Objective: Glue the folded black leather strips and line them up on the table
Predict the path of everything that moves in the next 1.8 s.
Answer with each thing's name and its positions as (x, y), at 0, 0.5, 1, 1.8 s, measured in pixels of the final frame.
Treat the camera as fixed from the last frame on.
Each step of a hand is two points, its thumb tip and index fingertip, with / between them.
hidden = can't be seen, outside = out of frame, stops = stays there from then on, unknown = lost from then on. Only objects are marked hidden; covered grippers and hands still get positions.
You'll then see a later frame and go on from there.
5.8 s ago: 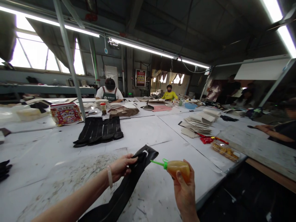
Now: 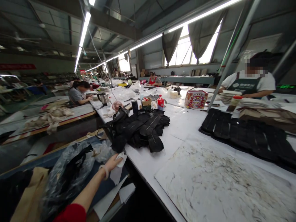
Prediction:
white tissue: (118, 168) (181, 195) outside outside
left hand: (123, 157)/(122, 156) (167, 172)/(179, 164) (232, 208)/outside outside

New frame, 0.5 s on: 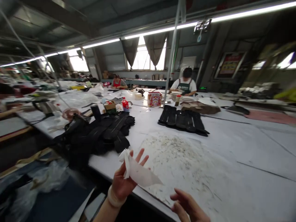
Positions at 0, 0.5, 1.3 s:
white tissue: (138, 172) (173, 192) (200, 182)
left hand: (126, 160)/(135, 150) (163, 162)/(185, 175) (200, 182)/(200, 179)

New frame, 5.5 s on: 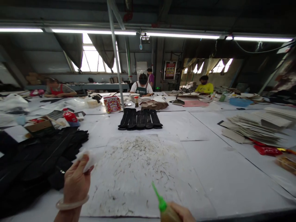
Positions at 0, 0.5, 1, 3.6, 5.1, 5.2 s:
black leather strip: hidden hidden hidden (71, 152) hidden (118, 164)
white tissue: (86, 159) (99, 180) (122, 187) hidden hidden hidden
left hand: (91, 156)/(90, 160) (105, 183)/(98, 184) (126, 195)/(124, 189) (65, 163)/(57, 163) unknown

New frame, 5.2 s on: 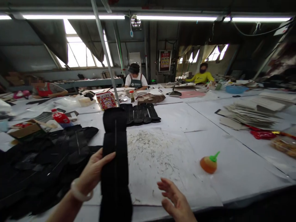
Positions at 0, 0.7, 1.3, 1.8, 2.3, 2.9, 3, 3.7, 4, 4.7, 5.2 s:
glue squeeze bottle with green nozzle: (209, 164) (209, 164) (209, 164) (209, 164) (209, 164) (209, 164) (209, 164) (209, 164) (209, 164) (210, 160) (233, 173)
black leather strip: (115, 165) (156, 170) (159, 169) (160, 165) (160, 166) (160, 170) (160, 170) (158, 172) (158, 173) (155, 177) (154, 179)
left hand: (116, 155)/(115, 149) (156, 166)/(165, 173) (161, 170)/(167, 173) (169, 179)/(168, 173) (173, 181)/(170, 176) (168, 180)/(168, 179) (166, 177)/(169, 179) (160, 187)/(152, 183) (165, 195)/(170, 177) (160, 194)/(162, 185) (157, 183)/(158, 177)
right hand: (166, 198)/(163, 181) (173, 220)/(168, 189) (176, 184)/(174, 185) (187, 195)/(192, 192) (180, 186)/(175, 181) (169, 184)/(172, 185) (168, 183)/(170, 175) (162, 186)/(166, 180) (163, 184)/(166, 183) (204, 164)/(208, 156) (241, 167)/(230, 156)

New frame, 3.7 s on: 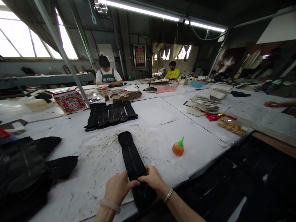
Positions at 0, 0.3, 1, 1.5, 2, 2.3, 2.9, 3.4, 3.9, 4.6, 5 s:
glue squeeze bottle with green nozzle: (178, 149) (178, 149) (179, 145) (191, 152) (165, 150) (157, 148) (149, 147) (146, 146) (146, 145) (154, 147) (160, 148)
black leather strip: (136, 168) (135, 168) (133, 173) (129, 176) (128, 174) stops
left hand: (137, 181)/(130, 180) (143, 187)/(147, 169) (138, 188)/(140, 179) (131, 179)/(134, 173) (129, 176)/(135, 168) (130, 174)/(134, 170) (129, 175)/(133, 172) (128, 176)/(133, 173) (128, 176)/(133, 173) (126, 172)/(130, 168) (125, 168)/(129, 164)
right hand: (139, 180)/(143, 173) (140, 177)/(143, 176) (174, 149)/(177, 142) (196, 145)/(190, 139) (168, 147)/(166, 140) (156, 149)/(157, 136) (150, 155)/(146, 135) (149, 152)/(144, 135) (149, 149)/(144, 134) (158, 149)/(152, 134) (164, 149)/(158, 136)

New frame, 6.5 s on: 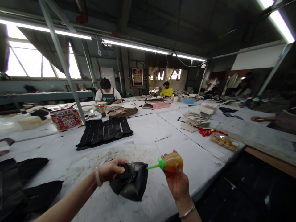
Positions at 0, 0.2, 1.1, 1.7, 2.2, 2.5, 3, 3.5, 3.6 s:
glue squeeze bottle with green nozzle: (172, 163) (173, 163) (175, 167) (177, 162) (175, 163) (171, 164) (165, 168) (169, 170) (170, 169)
black leather strip: (129, 181) (129, 180) (128, 172) (126, 177) (127, 180) (126, 184) (126, 185) (115, 192) (117, 190)
left hand: (124, 172)/(127, 170) (124, 170)/(127, 170) (129, 162)/(130, 164) (128, 169)/(125, 168) (129, 168)/(126, 167) (129, 166)/(127, 167) (130, 164)/(128, 166) (126, 165)/(120, 167) (123, 176)/(117, 174)
right hand: (177, 162)/(175, 152) (178, 163)/(176, 153) (181, 167)/(178, 156) (183, 162)/(183, 153) (178, 164)/(183, 154) (174, 166)/(180, 155) (166, 170)/(173, 157) (174, 164)/(167, 165) (175, 166)/(168, 166)

